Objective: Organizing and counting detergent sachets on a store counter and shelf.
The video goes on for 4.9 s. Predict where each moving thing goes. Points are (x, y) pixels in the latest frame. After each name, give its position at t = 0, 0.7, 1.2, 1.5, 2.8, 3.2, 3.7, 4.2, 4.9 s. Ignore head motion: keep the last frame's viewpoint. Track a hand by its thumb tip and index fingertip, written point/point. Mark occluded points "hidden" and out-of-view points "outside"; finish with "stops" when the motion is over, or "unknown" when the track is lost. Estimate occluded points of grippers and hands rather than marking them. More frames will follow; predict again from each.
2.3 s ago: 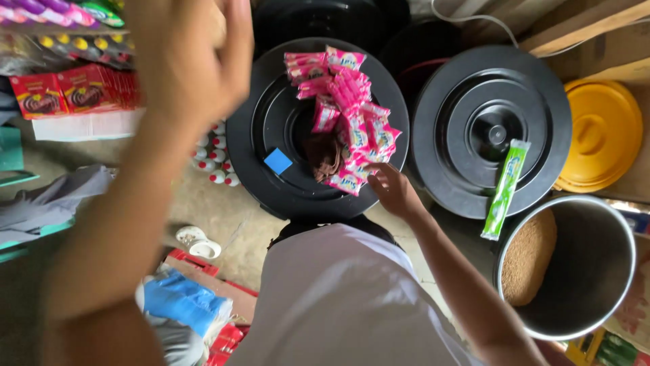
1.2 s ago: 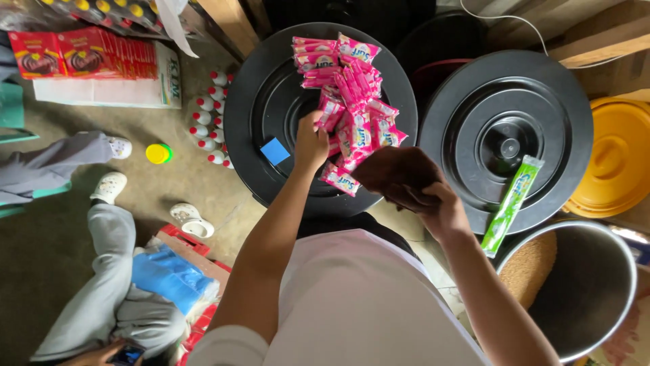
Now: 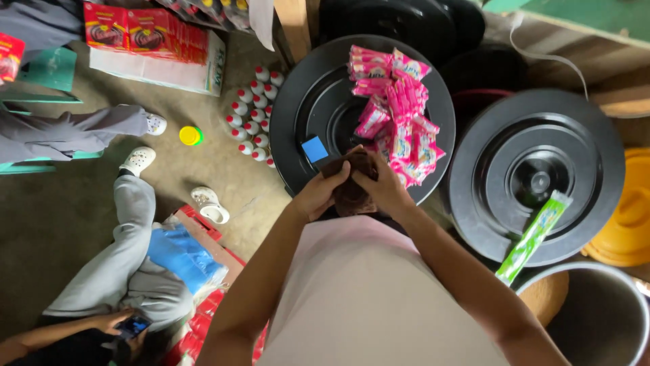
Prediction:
dark brown cloth: (352, 181) (444, 224) (425, 186) (361, 158) (378, 131) (398, 149) (392, 162) (363, 156) (402, 133)
pink Surf detergent sachet: (372, 120) (375, 132) (366, 149) (387, 134) (360, 154) (374, 167) (379, 158) (391, 135) (366, 175)
left hand: (347, 168)/(359, 162) (376, 143)/(364, 133) (365, 159)/(354, 147) (361, 147)/(379, 144) (348, 114)/(384, 126) (371, 139)/(404, 147) (373, 144)/(393, 144) (369, 132)/(390, 115) (346, 158)/(375, 139)
right hand: (357, 176)/(364, 153) (470, 218)/(459, 202) (437, 186)/(445, 176) (364, 176)/(368, 151) (371, 157)/(382, 142) (382, 176)/(402, 156) (403, 192)/(409, 192) (375, 180)/(382, 158) (423, 132)/(418, 127)

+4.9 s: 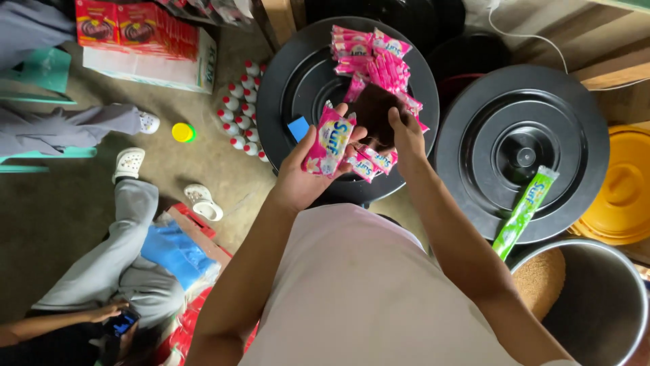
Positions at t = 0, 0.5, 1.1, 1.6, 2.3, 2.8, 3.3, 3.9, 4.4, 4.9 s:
dark brown cloth: (376, 114) (325, 140) (325, 140) (325, 140) (325, 140) (325, 140) (347, 109) (343, 123) (333, 113) (325, 116)
pink Surf detergent sachet: (329, 140) (293, 126) outside hidden hidden hidden hidden hidden hidden hidden
left hand: (310, 126)/(338, 108) (294, 127)/(289, 101) outside outside outside (315, 141)/(312, 120) (341, 107)/(326, 92) (328, 122)/(333, 107) (309, 115)/(314, 123) (307, 122)/(307, 118)
right hand: (393, 110)/(390, 107) (330, 139)/(316, 131) unknown

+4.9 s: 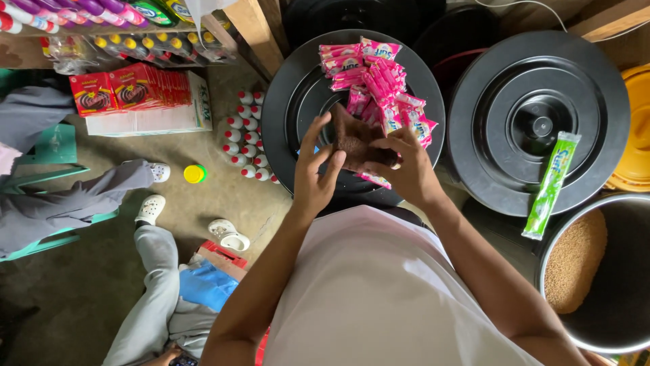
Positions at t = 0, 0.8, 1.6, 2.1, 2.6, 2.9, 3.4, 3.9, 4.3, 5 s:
dark brown cloth: (359, 144) (414, 145) (464, 161) (464, 163) (415, 118) (381, 138) (373, 96) (378, 104) (389, 68) (418, 78)
pink Surf detergent sachet: hidden (366, 140) (375, 137) (362, 147) (375, 146) (359, 100) (365, 129) (354, 95) (381, 117) (378, 101)
left hand: (342, 153)/(340, 148) (318, 147)/(312, 136) (364, 151)/(357, 139) (354, 156)/(347, 149) (352, 145)/(372, 129) (340, 109)/(372, 97) (340, 99)/(363, 84) (329, 88)/(360, 66) (365, 97)/(374, 70) (348, 88)/(365, 69)
right hand: (367, 170)/(374, 142) (413, 153)/(408, 138) (471, 153)/(457, 150) (468, 153)/(454, 150) (399, 136)/(401, 104) (375, 156)/(371, 109) (358, 106)/(353, 70) (356, 107)/(354, 71) (380, 58)/(374, 28) (397, 83)/(393, 51)

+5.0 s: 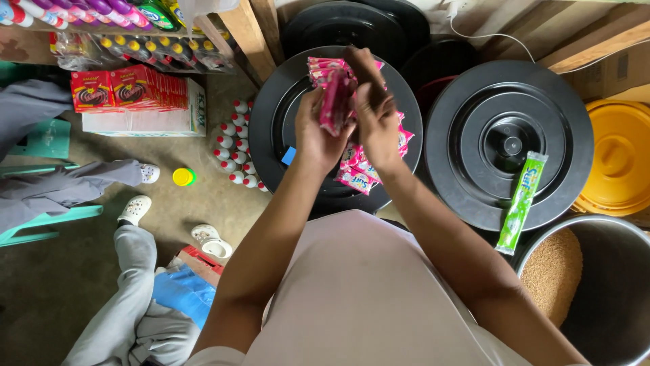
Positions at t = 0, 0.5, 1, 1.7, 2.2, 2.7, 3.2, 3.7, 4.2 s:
dark brown cloth: (368, 81) (337, 97) (309, 113) (314, 160) stops
pink Surf detergent sachet: (335, 102) (323, 117) (323, 77) (290, 125) (314, 141) outside outside outside hidden
left hand: (319, 94)/(336, 78) (315, 97)/(338, 85) (300, 94)/(325, 77) (285, 116)/(269, 91) (292, 123)/(303, 106) outside outside outside outside
right hand: (359, 90)/(356, 60) (328, 112)/(325, 80) (308, 139)/(293, 101) (334, 120)/(341, 117) (324, 134)/(328, 118) outside outside outside outside

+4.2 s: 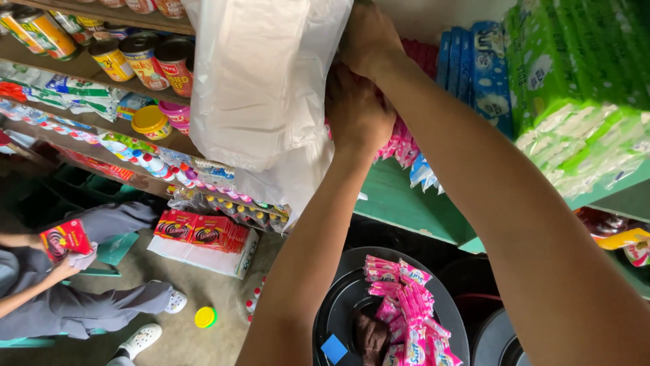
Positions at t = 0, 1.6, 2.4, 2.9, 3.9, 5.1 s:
dark brown cloth: (371, 338) (371, 338) (371, 338) (371, 338) (386, 361) outside
pink Surf detergent sachet: hidden hidden hidden (421, 300) (421, 300) (401, 300)
left hand: (385, 88)/(358, 61) (392, 96)/(366, 60) (404, 85)/(380, 67) (425, 220)/(415, 196) (367, 335)/(378, 315) (398, 301)/(388, 294)

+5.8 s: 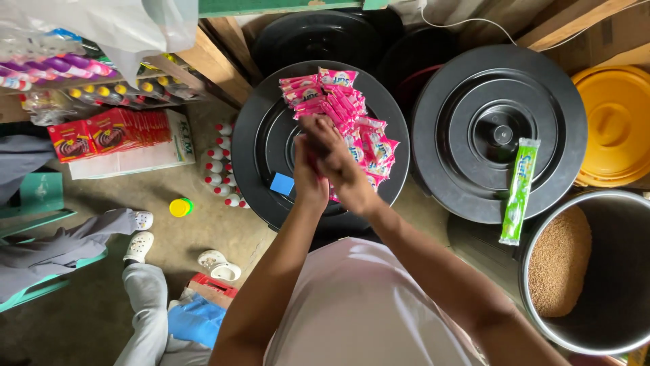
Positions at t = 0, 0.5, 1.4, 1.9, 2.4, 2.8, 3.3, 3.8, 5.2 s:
dark brown cloth: (316, 145) (297, 148) (279, 188) (268, 175) (244, 189) (237, 147) (193, 213) stops
pink Surf detergent sachet: hidden hidden (290, 127) (289, 123) (288, 119) (282, 167) (274, 186) (271, 137) hidden
left hand: (297, 139)/(315, 125) (278, 120)/(305, 95) (254, 125)/(291, 101) (295, 122)/(317, 103) (287, 134)/(306, 110) (263, 145)/(300, 134) (281, 187)/(291, 176) (281, 169)/(269, 125) outside
right hand: (322, 161)/(319, 132) (304, 158)/(298, 120) (299, 185)/(290, 148) (301, 169)/(306, 122) (277, 201)/(269, 156) (312, 99)/(309, 81) (333, 155)/(341, 137) (282, 140)/(277, 117) outside

